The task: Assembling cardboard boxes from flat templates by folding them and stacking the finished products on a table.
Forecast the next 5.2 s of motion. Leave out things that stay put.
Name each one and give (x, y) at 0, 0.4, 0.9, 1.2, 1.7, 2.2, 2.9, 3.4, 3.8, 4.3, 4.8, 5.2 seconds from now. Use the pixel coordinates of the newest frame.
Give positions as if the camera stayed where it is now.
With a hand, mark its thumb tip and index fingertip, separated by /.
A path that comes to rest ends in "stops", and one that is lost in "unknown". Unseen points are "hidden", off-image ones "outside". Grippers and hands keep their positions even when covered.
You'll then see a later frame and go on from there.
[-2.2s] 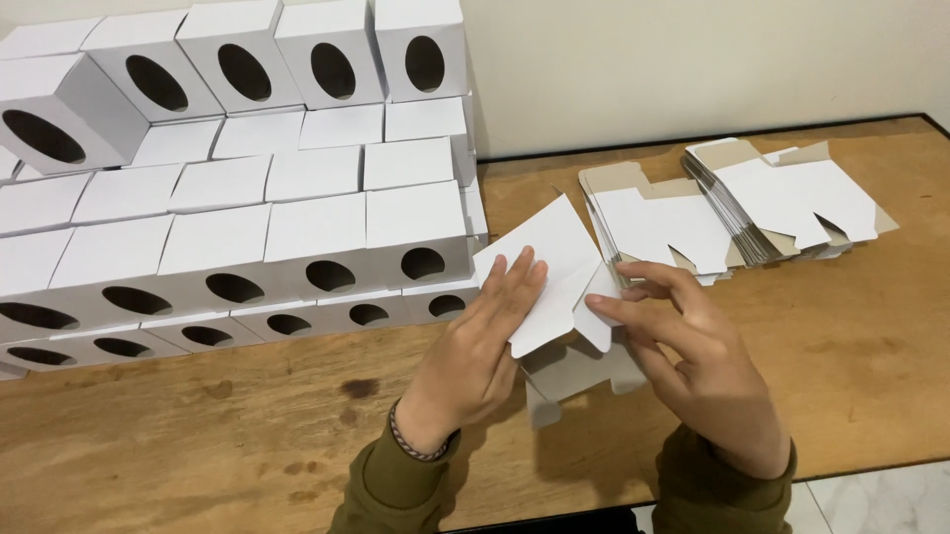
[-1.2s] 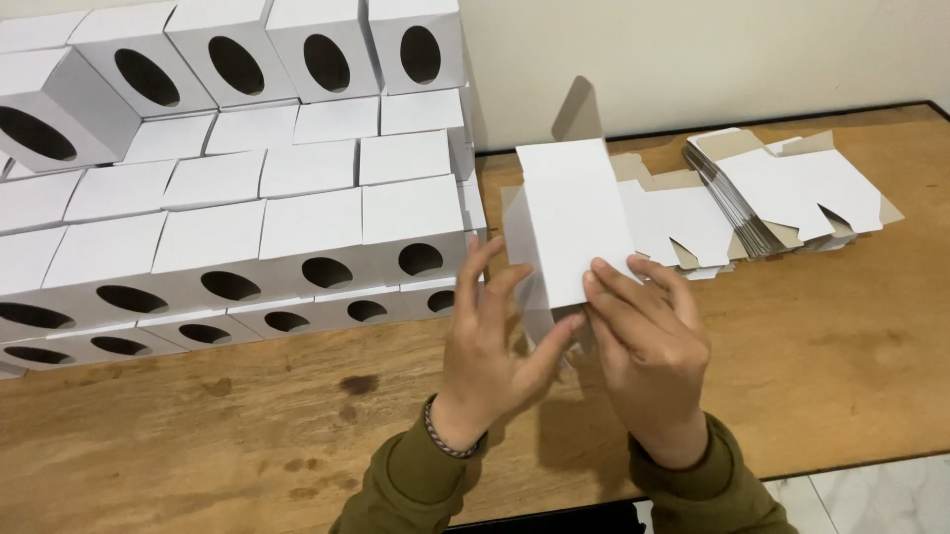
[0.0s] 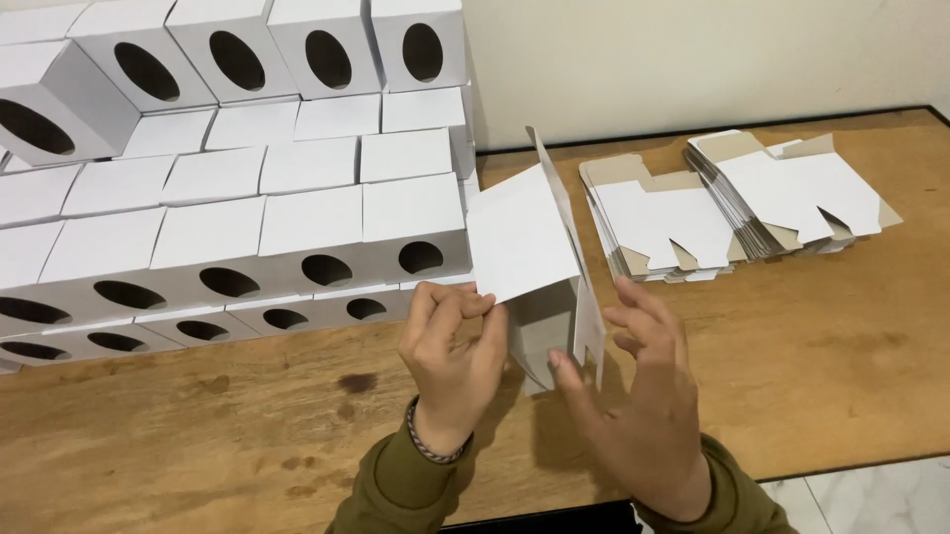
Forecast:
white cardboard box with oval window: (537, 267) (579, 274) (563, 306) (543, 305) (548, 301) (541, 270) (539, 272) (545, 277) (551, 277) (554, 281) (562, 277) (571, 267)
left hand: (488, 298)/(489, 308) (544, 325)/(516, 288) (524, 338)/(547, 288) (485, 312)/(510, 314) (478, 325)/(514, 327) (555, 337)/(525, 302) (528, 299)/(501, 252) (534, 296)/(488, 238) (544, 299)/(510, 242) (545, 300)/(517, 246) (555, 319)/(519, 241) (565, 316)/(531, 243)
right hand: (556, 359)/(610, 311) (641, 336)/(611, 307) (600, 316)/(589, 325) (635, 352)/(563, 322) (659, 356)/(582, 308) (606, 318)/(588, 317) (605, 315)/(590, 304) (599, 327)/(579, 320) (600, 334)/(576, 326) (608, 339)/(576, 327) (647, 296)/(636, 290) (657, 313)/(616, 288)

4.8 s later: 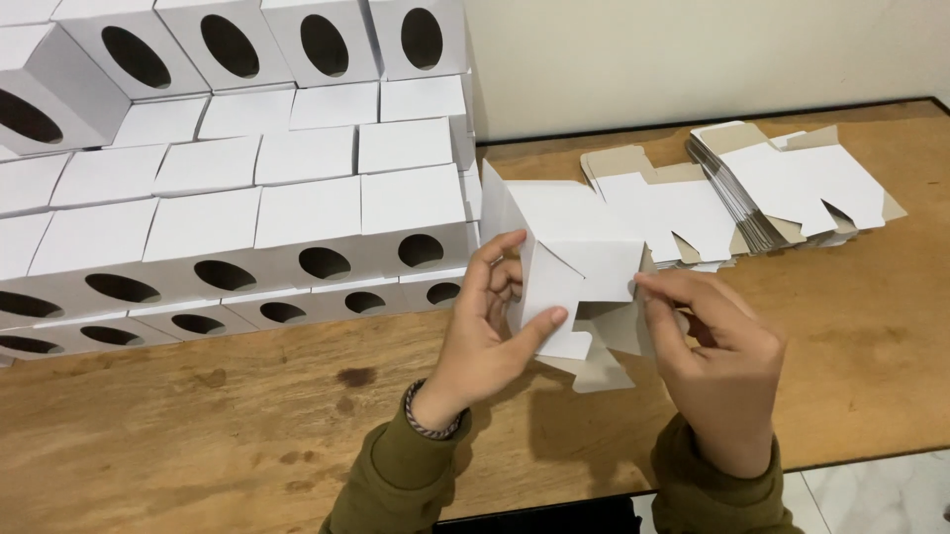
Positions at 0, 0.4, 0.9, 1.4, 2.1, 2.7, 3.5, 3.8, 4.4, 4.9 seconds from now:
white cardboard box with oval window: (567, 270) (577, 260) (559, 264) (532, 253) (550, 263) (525, 240) (540, 263) (544, 265) stops
left hand: (560, 314)/(524, 233) (571, 310)/(536, 236) (541, 295)/(490, 227) (510, 288)/(459, 227) (541, 300)/(489, 237) (521, 293)/(428, 242) (522, 300)/(464, 227) (530, 303)/(479, 231) (532, 307)/(492, 234) (536, 306)/(497, 234)
right hand: (655, 290)/(643, 284) (665, 308)/(623, 282) (630, 337)/(625, 321) (586, 324)/(602, 318) (590, 290)/(612, 310) (547, 336)/(733, 277) (632, 312)/(632, 253) (589, 316)/(594, 266) (579, 305)/(605, 275) (566, 309)/(591, 267)

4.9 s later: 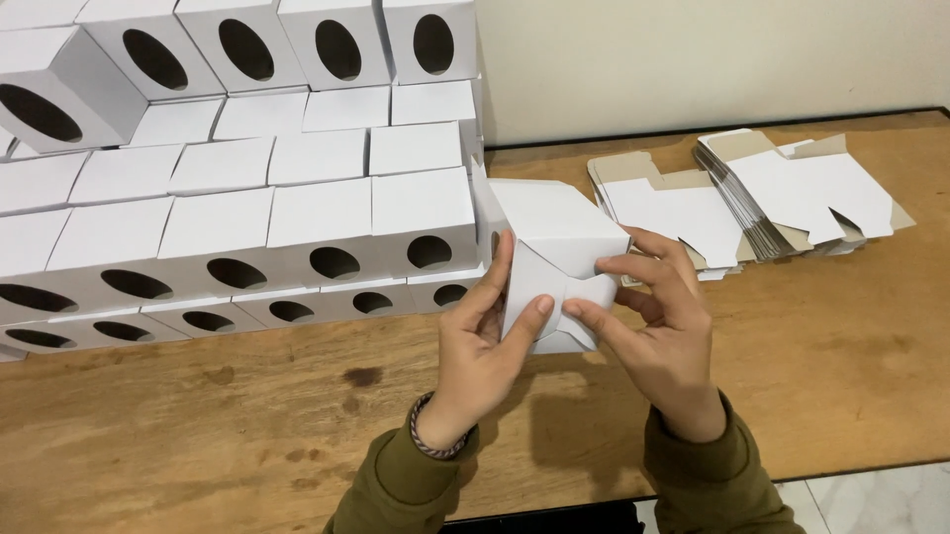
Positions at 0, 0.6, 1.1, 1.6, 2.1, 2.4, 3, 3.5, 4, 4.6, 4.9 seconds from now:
white cardboard box with oval window: (560, 267) (546, 270) (555, 270) (534, 250) (535, 228) (552, 189) (541, 207) (535, 235) (543, 275) (525, 249) (537, 273)
left hand: (544, 306)/(506, 235) (532, 292)/(485, 217) (518, 285)/(496, 220) (495, 282)/(459, 224) (494, 288)/(463, 241) (467, 270)/(462, 242) (515, 310)/(436, 232) (485, 328)/(450, 228) (473, 352)/(476, 255) (464, 330)/(451, 222) (462, 345)/(490, 252)
right hand: (574, 310)/(599, 269) (583, 296)/(604, 249) (614, 263)/(618, 251) (591, 280)/(603, 247) (610, 240)/(586, 216) (602, 250)/(639, 186) (565, 280)/(598, 250) (639, 262)/(627, 245) (623, 266)/(609, 237) (597, 252)/(599, 299) (589, 259)/(604, 312)

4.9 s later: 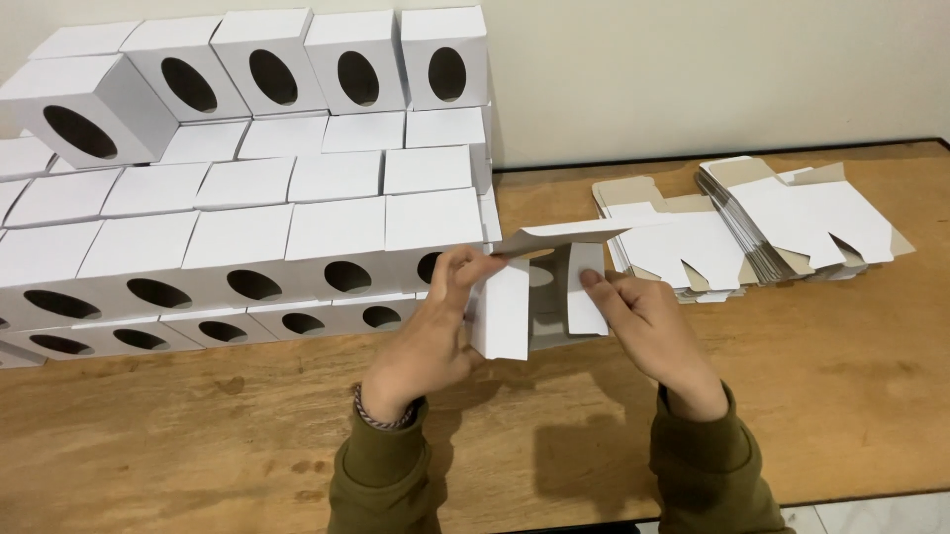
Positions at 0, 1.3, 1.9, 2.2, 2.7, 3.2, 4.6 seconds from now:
white cardboard box with oval window: (543, 289) (589, 285) (571, 289) (563, 290) (578, 279) (578, 278) (567, 284)
left hand: (470, 358)/(499, 268) (546, 382)/(548, 256) (516, 292)/(508, 274) (507, 289)/(507, 281) (521, 295)/(498, 320) (546, 369)/(492, 232) (508, 355)/(531, 262)
right hand: (593, 277)/(607, 328) (664, 241)/(628, 249) (647, 261)/(618, 280) (632, 258)/(608, 284) (648, 247)/(619, 271) (663, 249)/(627, 267) (532, 328)/(541, 299)

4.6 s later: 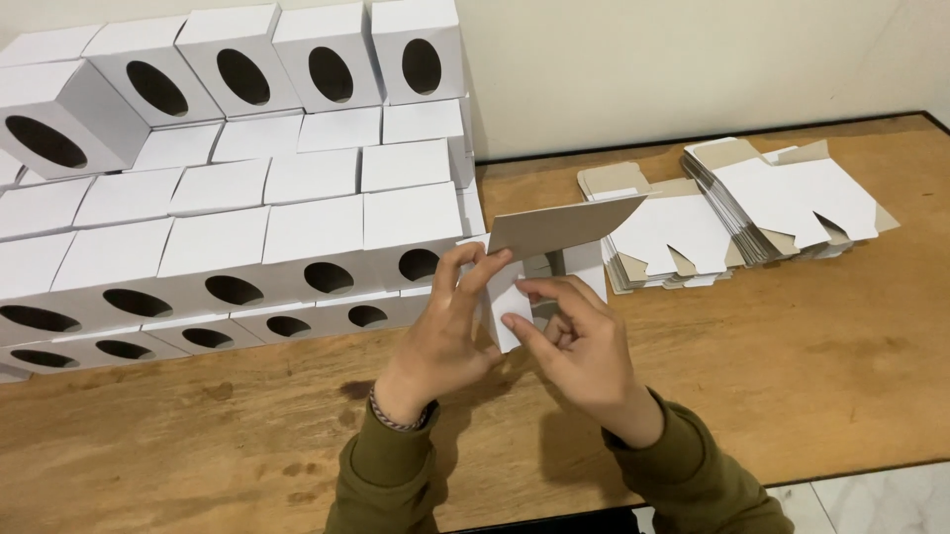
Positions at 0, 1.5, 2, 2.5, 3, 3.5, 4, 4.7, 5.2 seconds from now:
white cardboard box with oval window: (546, 274) (501, 288) (497, 286) (484, 283) (487, 283) (509, 291) (510, 279) (509, 303) (470, 237)
left hand: (492, 348)/(507, 254) (475, 351)/(465, 270) (471, 349)/(464, 262) (468, 351)/(444, 241) (471, 351)/(465, 256) (499, 353)/(506, 279) (490, 344)/(484, 306) (480, 364)/(472, 307) (488, 322)/(433, 236)
right hand: (512, 321)/(520, 291) (558, 324)/(557, 313) (548, 323)/(550, 313) (535, 320)/(537, 312) (549, 314)/(528, 317) (501, 346)/(499, 341) (516, 333)/(514, 328) (546, 357)/(539, 275) (527, 300)/(559, 205)

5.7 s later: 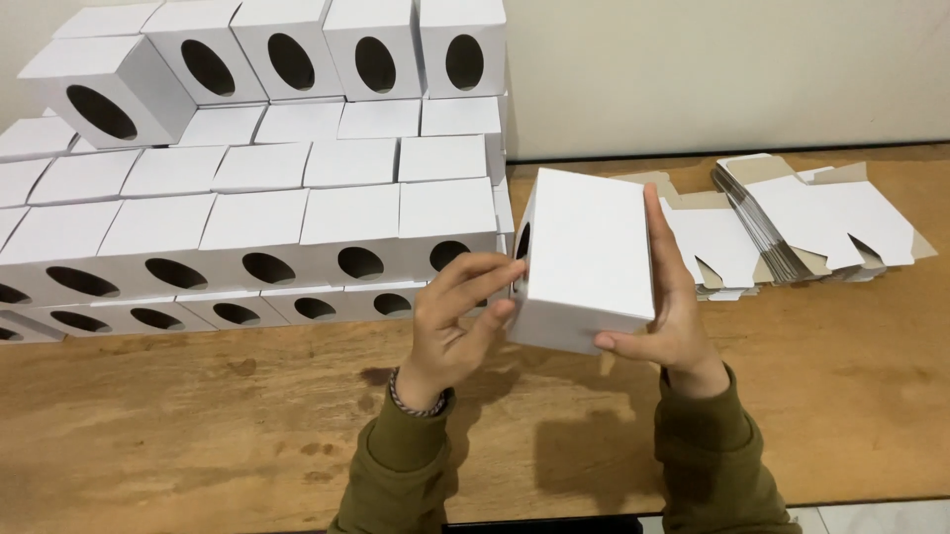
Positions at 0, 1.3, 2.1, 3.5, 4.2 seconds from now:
white cardboard box with oval window: (582, 260) (379, 179) (181, 91) (219, 98) (219, 98)
white cardboard box with oval window: (448, 227) (448, 227) (448, 227) (439, 224) (538, 189)
left hand: (514, 301)/(522, 267) (350, 207)/(326, 192) (173, 122)/(150, 117) (556, 212)/(554, 207) (619, 215)/(584, 179)
right hand: (582, 348)/(649, 189) (444, 223)/(456, 190) (224, 136)/(233, 86) (601, 167)/(605, 157) (678, 259)/(711, 242)

